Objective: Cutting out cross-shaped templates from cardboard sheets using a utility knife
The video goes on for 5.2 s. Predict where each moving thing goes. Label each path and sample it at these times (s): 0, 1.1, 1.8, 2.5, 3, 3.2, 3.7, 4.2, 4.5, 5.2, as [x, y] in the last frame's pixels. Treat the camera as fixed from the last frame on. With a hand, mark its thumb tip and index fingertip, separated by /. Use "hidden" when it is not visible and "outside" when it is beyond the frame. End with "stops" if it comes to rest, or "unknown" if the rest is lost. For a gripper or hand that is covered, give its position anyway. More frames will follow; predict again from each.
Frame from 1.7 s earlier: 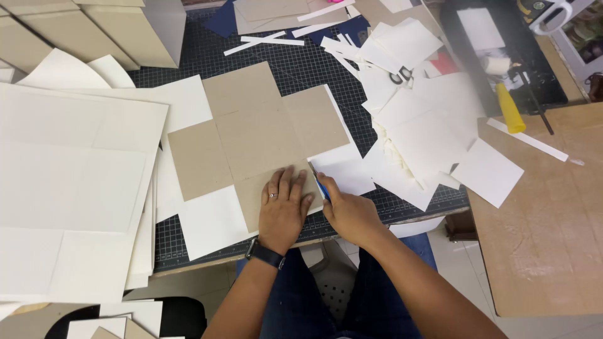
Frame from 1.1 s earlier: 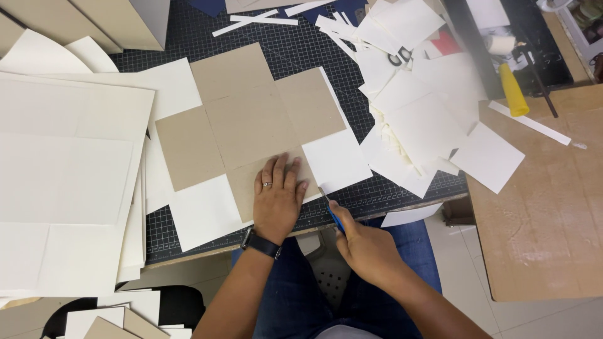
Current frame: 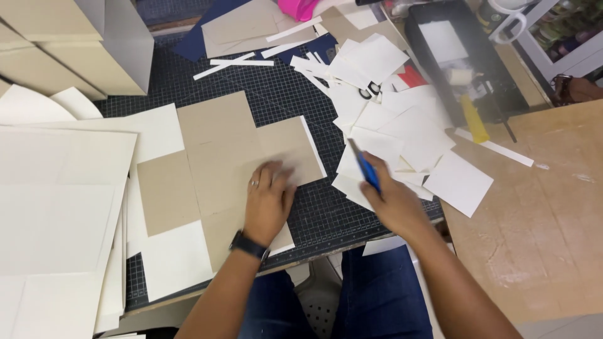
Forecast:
blue utility knife: [366, 168] [310, 133] [328, 172] [345, 200] [346, 179] [319, 196] [266, 212] [262, 209] [267, 209] [288, 231]
cross-shaped cardboard template: [227, 169] [226, 170] [226, 170] [226, 170] [227, 173] [244, 151] [253, 141] stops
thin white paper strip: [314, 147] [321, 137] [321, 137] [321, 137] [310, 160] hidden hidden hidden hidden hidden
left hand: [293, 185]/[292, 172] [303, 153]/[295, 137] [303, 152]/[295, 136] [303, 153]/[297, 142] [247, 248]/[238, 229] [278, 219]/[273, 203] [242, 197]/[236, 184] stops
right hand: [361, 189]/[361, 159] [315, 145]/[310, 127] [333, 188]/[327, 169] [350, 218]/[342, 197] [341, 195]/[345, 166] [318, 212]/[319, 176] [273, 229]/[263, 198] [272, 227]/[261, 198] [279, 227]/[266, 201] [304, 256]/[290, 227]

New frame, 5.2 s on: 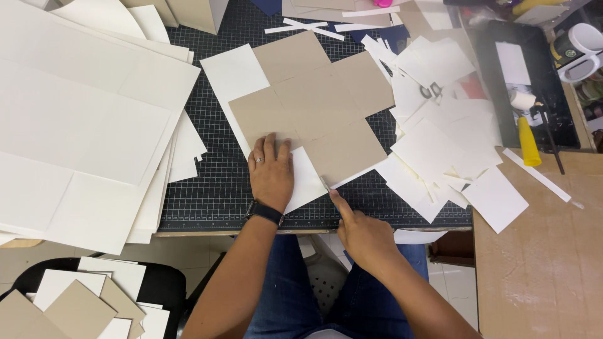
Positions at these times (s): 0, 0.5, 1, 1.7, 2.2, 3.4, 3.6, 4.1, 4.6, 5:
blue utility knife: [333, 198] [344, 216] [370, 180] [369, 135] [350, 166] [348, 198] [349, 213] [364, 213] [348, 167] [345, 168]
cross-shaped cardboard template: [314, 105] [314, 105] [312, 106] [302, 105] stops
left hand: [289, 156]/[288, 143] [289, 155]/[287, 141] [266, 109]/[251, 92] [292, 181]/[282, 165] [325, 165]/[325, 151] [331, 182]/[326, 154] stops
right hand: [344, 224]/[335, 195] [354, 245]/[344, 210] [365, 184]/[381, 159] [358, 140]/[373, 114] [346, 181]/[352, 154] [349, 218]/[349, 191] [349, 233]/[349, 204] [360, 229]/[363, 201] [344, 183]/[348, 159] [344, 182]/[346, 158]

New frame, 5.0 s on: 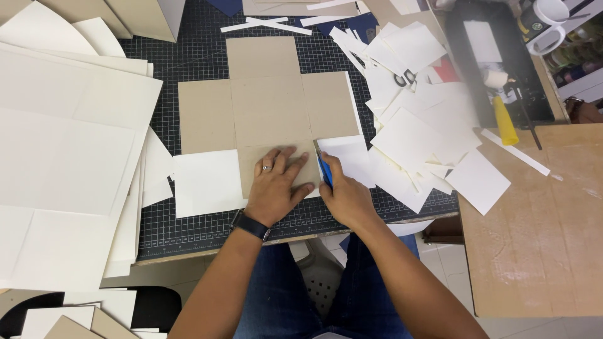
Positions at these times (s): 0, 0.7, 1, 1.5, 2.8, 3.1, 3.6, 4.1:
blue utility knife: [324, 169] [333, 209] [333, 217] [353, 210] [350, 104] [349, 104] [352, 119] [357, 146]
cross-shaped cardboard template: [270, 111] [270, 111] [270, 111] [271, 111] [258, 120] stops
white square paper offcut: [348, 162] [348, 162] [347, 168] [354, 166] [379, 168] [379, 168] hidden hidden
left hand: [312, 187]/[305, 157] [312, 186]/[305, 156] [312, 186]/[305, 156] [314, 173]/[321, 159] [331, 112]/[329, 98] [332, 118]/[330, 102] stops
right hand: [324, 184]/[324, 159] [336, 229]/[332, 202] [337, 239]/[333, 209] [353, 233]/[352, 203] [350, 113]/[351, 89] [348, 113]/[348, 91] [351, 133]/[349, 113] [357, 161]/[355, 140]

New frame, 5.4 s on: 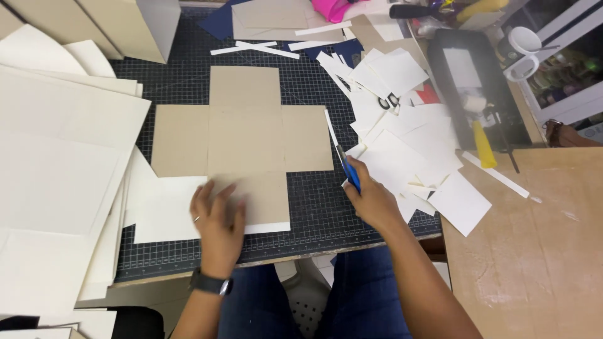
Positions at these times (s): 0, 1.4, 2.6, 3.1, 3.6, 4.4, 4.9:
blue utility knife: [351, 173] [275, 199] [281, 207] [292, 224] [307, 248] [311, 228] [400, 200]
cross-shaped cardboard template: [246, 139] [273, 125] stops
white square paper offcut: [171, 209] [171, 209] [171, 209] [171, 209] [171, 209] [250, 228] [354, 202]
thin white paper strip: [268, 228] [268, 228] [268, 228] [268, 228] [268, 228] [268, 228] [300, 216]
left hand: [240, 205]/[234, 189] [251, 176]/[248, 162] [251, 176]/[247, 162] [251, 176]/[247, 162] [248, 176]/[246, 161] [241, 229]/[232, 211] [253, 169]/[243, 150]
right hand: [346, 187]/[348, 162] [280, 214]/[275, 182] [290, 229]/[284, 202] [302, 247]/[294, 219] [313, 270]/[303, 235] [298, 250]/[314, 219] [372, 210]/[389, 203]

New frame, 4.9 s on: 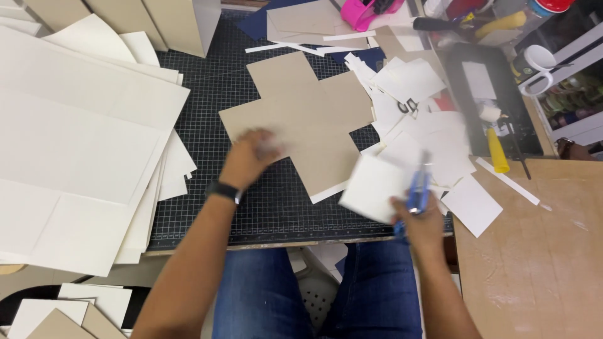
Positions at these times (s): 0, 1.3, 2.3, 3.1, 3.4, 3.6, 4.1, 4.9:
blue utility knife: [417, 193] [349, 153] [328, 157] [335, 192] [339, 206] [339, 213] [344, 236] [385, 204]
cross-shaped cardboard template: [300, 120] [242, 178] stops
white square paper offcut: [377, 188] [431, 154] stops
thin white paper strip: [331, 192] [333, 170] [328, 167] stops
left hand: [282, 155]/[274, 137] [223, 206]/[217, 192] [313, 169]/[309, 157] [313, 170]/[309, 157] [313, 169]/[308, 156] [313, 169]/[308, 157] [312, 168]/[309, 156] [167, 197]/[136, 187]
right hand: [390, 200]/[406, 196] [332, 161]/[345, 159] [330, 173]/[330, 149] [338, 213]/[335, 189] [340, 228]/[337, 202] [342, 238]/[339, 211] [343, 257]/[344, 223] [377, 218]/[391, 189]

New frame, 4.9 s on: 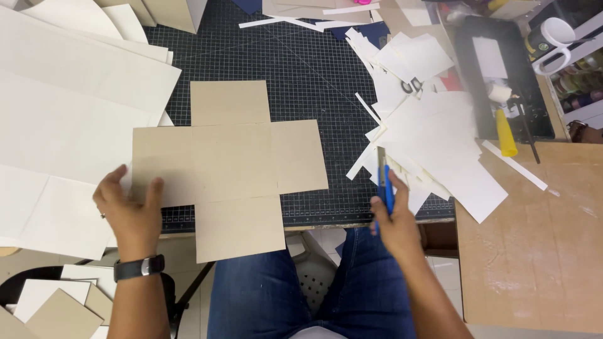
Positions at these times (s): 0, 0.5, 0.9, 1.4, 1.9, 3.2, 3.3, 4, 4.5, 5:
blue utility knife: [383, 188] [344, 199] [366, 124] [322, 118] [319, 118] [371, 158] [368, 162] [363, 189] [361, 193] [358, 194]
cross-shaped cardboard template: [235, 161] [262, 172] [278, 182] [279, 180] [279, 178] [280, 181] [275, 181] [218, 228] outside outside
left hand: [156, 178]/[124, 168] [190, 234]/[167, 214] unknown
right hand: [375, 202]/[390, 173] [337, 211]/[355, 185] [360, 131]/[377, 107] [317, 133]/[322, 108] [317, 133]/[320, 108] [361, 167]/[379, 144] [357, 170]/[377, 148] [356, 194]/[371, 172] [352, 199]/[368, 176] [348, 201]/[365, 178]

